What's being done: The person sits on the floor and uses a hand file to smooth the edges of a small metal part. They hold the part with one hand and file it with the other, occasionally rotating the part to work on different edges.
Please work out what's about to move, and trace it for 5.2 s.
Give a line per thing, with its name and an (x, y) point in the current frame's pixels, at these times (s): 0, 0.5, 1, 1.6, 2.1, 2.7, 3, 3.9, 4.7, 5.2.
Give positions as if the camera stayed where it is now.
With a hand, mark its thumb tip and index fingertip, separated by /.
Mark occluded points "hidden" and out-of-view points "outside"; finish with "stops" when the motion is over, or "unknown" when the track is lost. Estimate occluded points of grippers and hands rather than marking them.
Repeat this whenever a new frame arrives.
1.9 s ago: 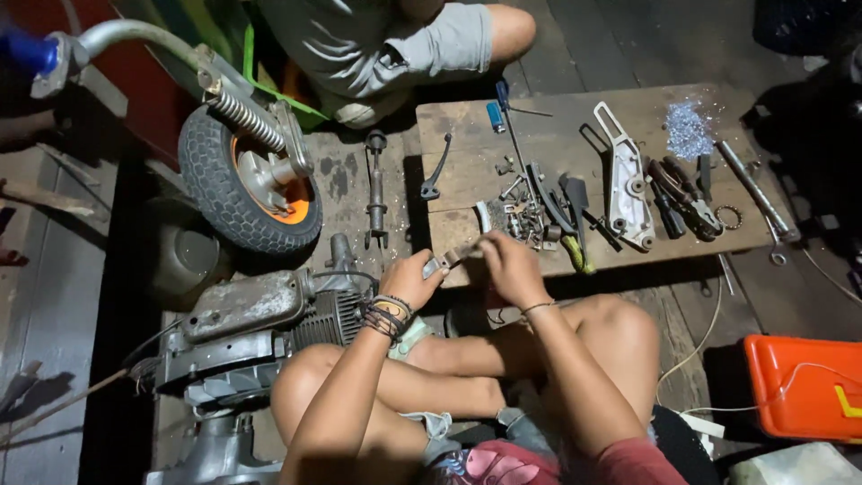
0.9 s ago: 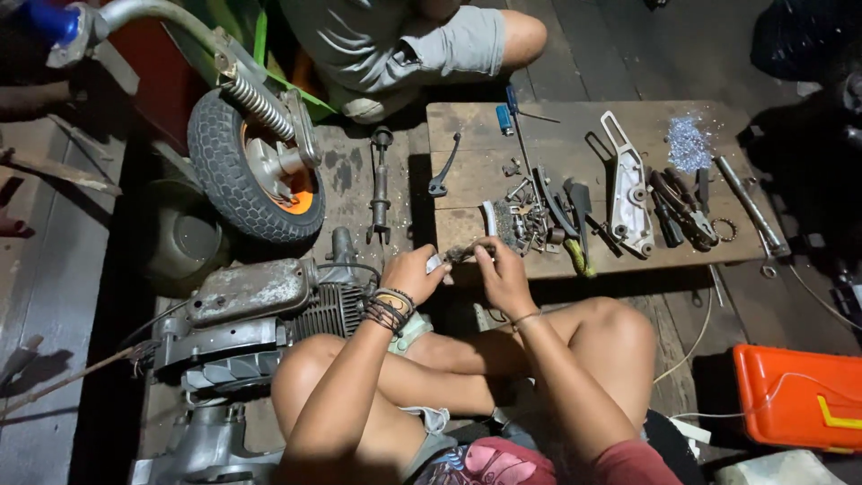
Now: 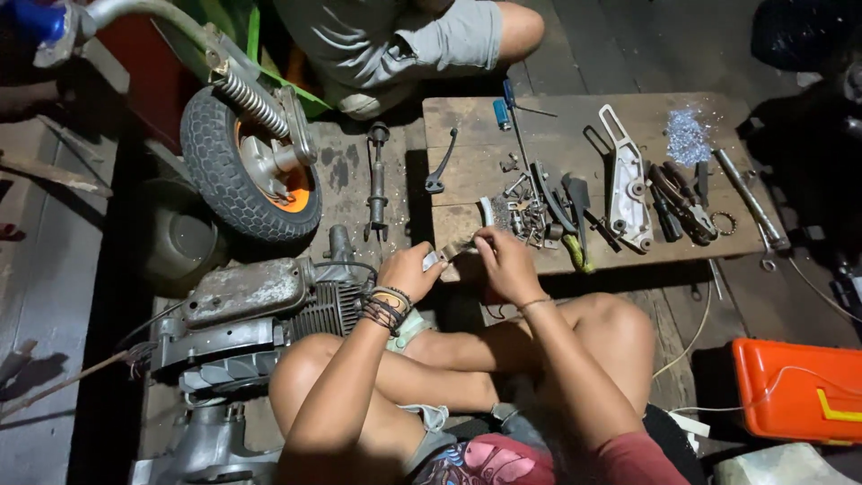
small dark hand file: (466, 247) (465, 247) (462, 248) (464, 248) (464, 247) (463, 248) (460, 251) (464, 251) (480, 236) (482, 235)
right hand: (478, 240)/(475, 237) (474, 236)/(470, 236) (475, 239)/(470, 238) (483, 239)/(478, 237) (477, 241)/(471, 238) (478, 236)/(475, 235) (470, 243)/(465, 242) (475, 245)/(472, 244) (495, 230)/(494, 228) (493, 228)/(491, 228)

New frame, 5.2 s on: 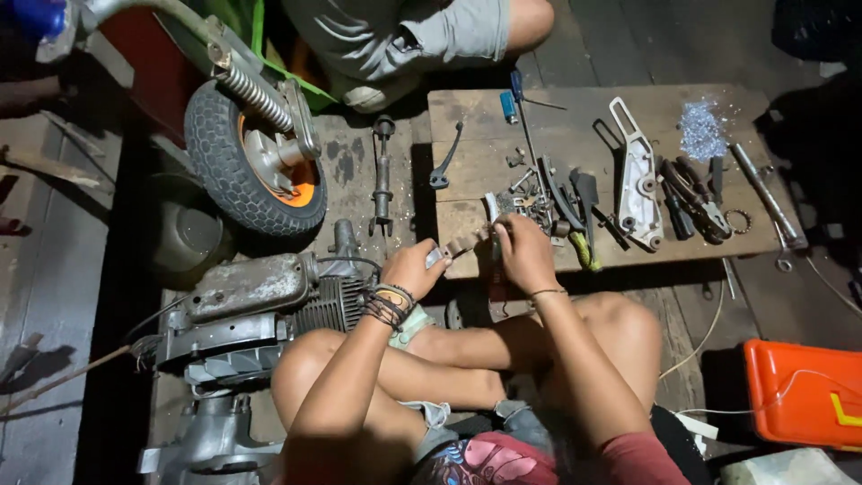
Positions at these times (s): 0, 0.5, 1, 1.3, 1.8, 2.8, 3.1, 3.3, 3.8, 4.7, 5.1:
small dark hand file: (485, 232) (486, 237) (486, 235) (473, 244) (467, 248) (468, 246) (461, 257) (466, 249) (476, 250) (510, 225) (577, 167)
right hand: (497, 225)/(495, 225) (497, 229)/(498, 228) (501, 228)/(498, 228) (490, 237)/(482, 235) (482, 239)/(476, 235) (481, 237)/(474, 235) (469, 248)/(467, 246) (480, 238)/(473, 235) (490, 235)/(483, 232) (504, 227)/(510, 224) (584, 161)/(588, 144)

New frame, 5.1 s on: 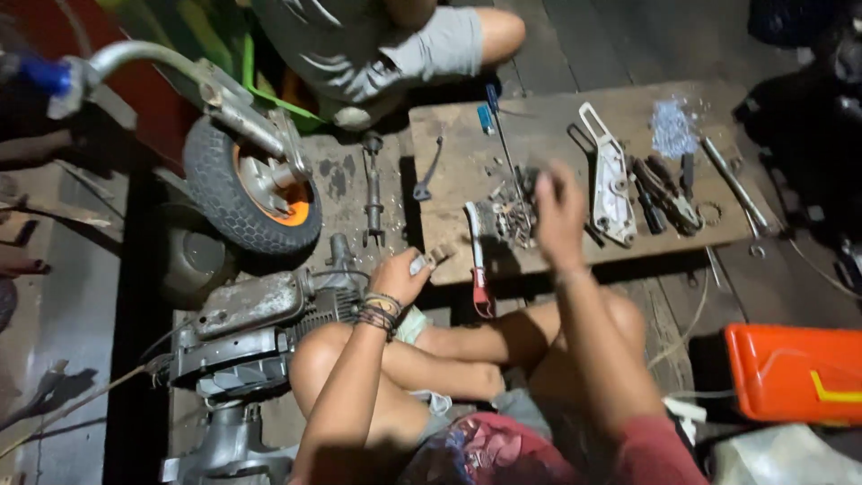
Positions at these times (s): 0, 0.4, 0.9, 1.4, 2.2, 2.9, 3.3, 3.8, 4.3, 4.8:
small dark hand file: (533, 182) (569, 85) (492, 238) (452, 253) (458, 242) (453, 239) (450, 245) (460, 230) (452, 249) (460, 237)
right hand: (537, 177)/(543, 161) (577, 57)/(573, 31) (489, 236)/(493, 232) (450, 257)/(450, 249) (462, 240)/(462, 235) (455, 237)/(453, 229) (452, 249)/(451, 238) (462, 230)/(458, 222) (453, 245)/(451, 239) (463, 237)/(460, 226)

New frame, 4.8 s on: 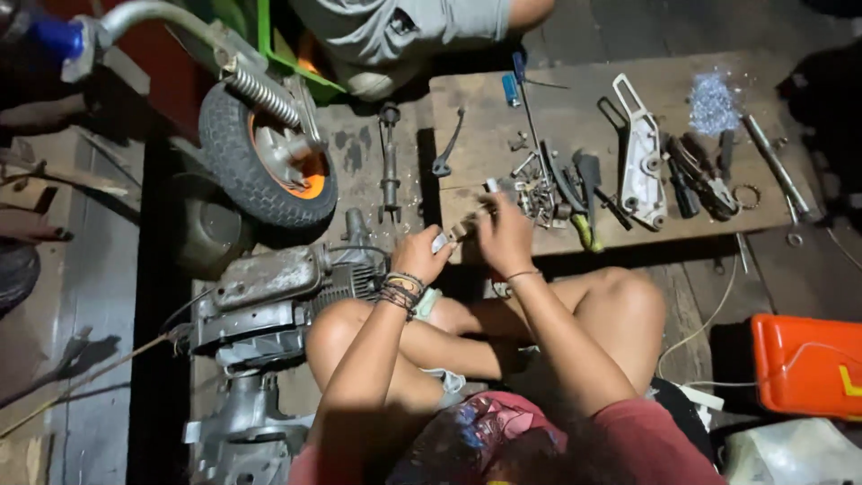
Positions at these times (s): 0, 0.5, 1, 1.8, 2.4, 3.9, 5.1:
small dark hand file: (480, 212) (470, 221) (465, 223) (467, 218) (489, 210) (470, 208) (456, 218)
left hand: (451, 246)/(442, 238) (451, 245)/(441, 236) (448, 247)/(439, 238) (445, 247)/(436, 240) (445, 247)/(434, 241) (434, 242)/(426, 247) (435, 246)/(425, 250)
right hand: (483, 211)/(480, 199) (473, 219)/(470, 205) (462, 226)/(463, 211) (462, 226)/(468, 208) (489, 207)/(494, 188) (469, 205)/(468, 193) (458, 217)/(464, 215)

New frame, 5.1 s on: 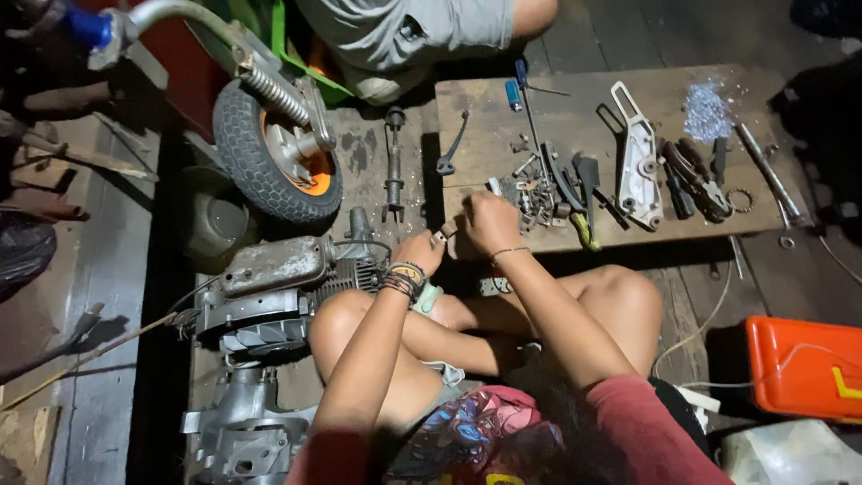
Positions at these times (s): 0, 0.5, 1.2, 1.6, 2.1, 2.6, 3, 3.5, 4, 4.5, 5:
right hand: (465, 212)/(471, 211) (470, 223)/(475, 221) (476, 207)/(480, 204) (466, 205)/(475, 203) (482, 204)/(483, 200) (460, 208)/(465, 204) (474, 215)/(480, 207) (462, 203)/(473, 205) (479, 206)/(484, 202) (460, 221)/(464, 214) (487, 207)/(489, 202)

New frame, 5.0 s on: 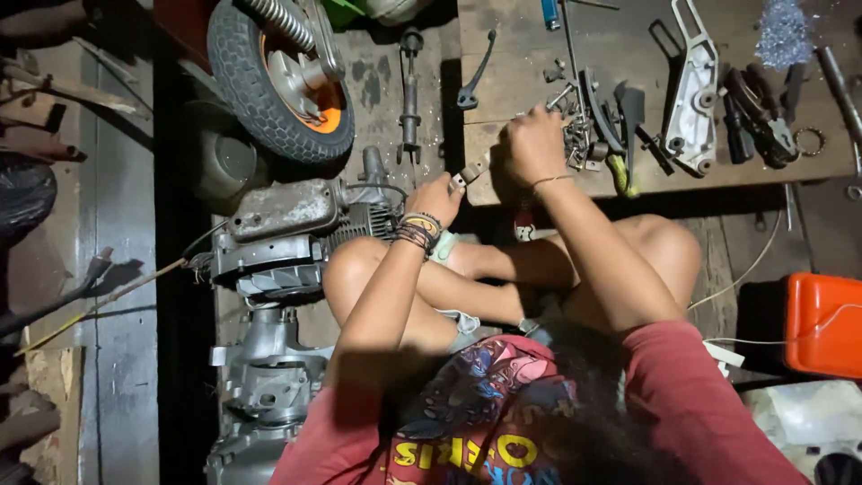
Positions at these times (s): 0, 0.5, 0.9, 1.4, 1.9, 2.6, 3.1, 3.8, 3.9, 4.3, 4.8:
small dark hand file: (496, 151) (480, 159) (484, 163) (481, 164) (475, 164) (470, 163) (473, 169) (477, 169) (495, 148) (481, 159) (491, 158)
right hand: (512, 148)/(514, 142) (486, 159)/(494, 148) (485, 171)/(492, 159) (485, 162)/(485, 155) (480, 162)/(482, 155) (477, 162)/(477, 156) (478, 168)/(472, 160) (482, 163)/(481, 159) (496, 146)/(493, 140) (482, 155)/(478, 149) (494, 164)/(487, 142)

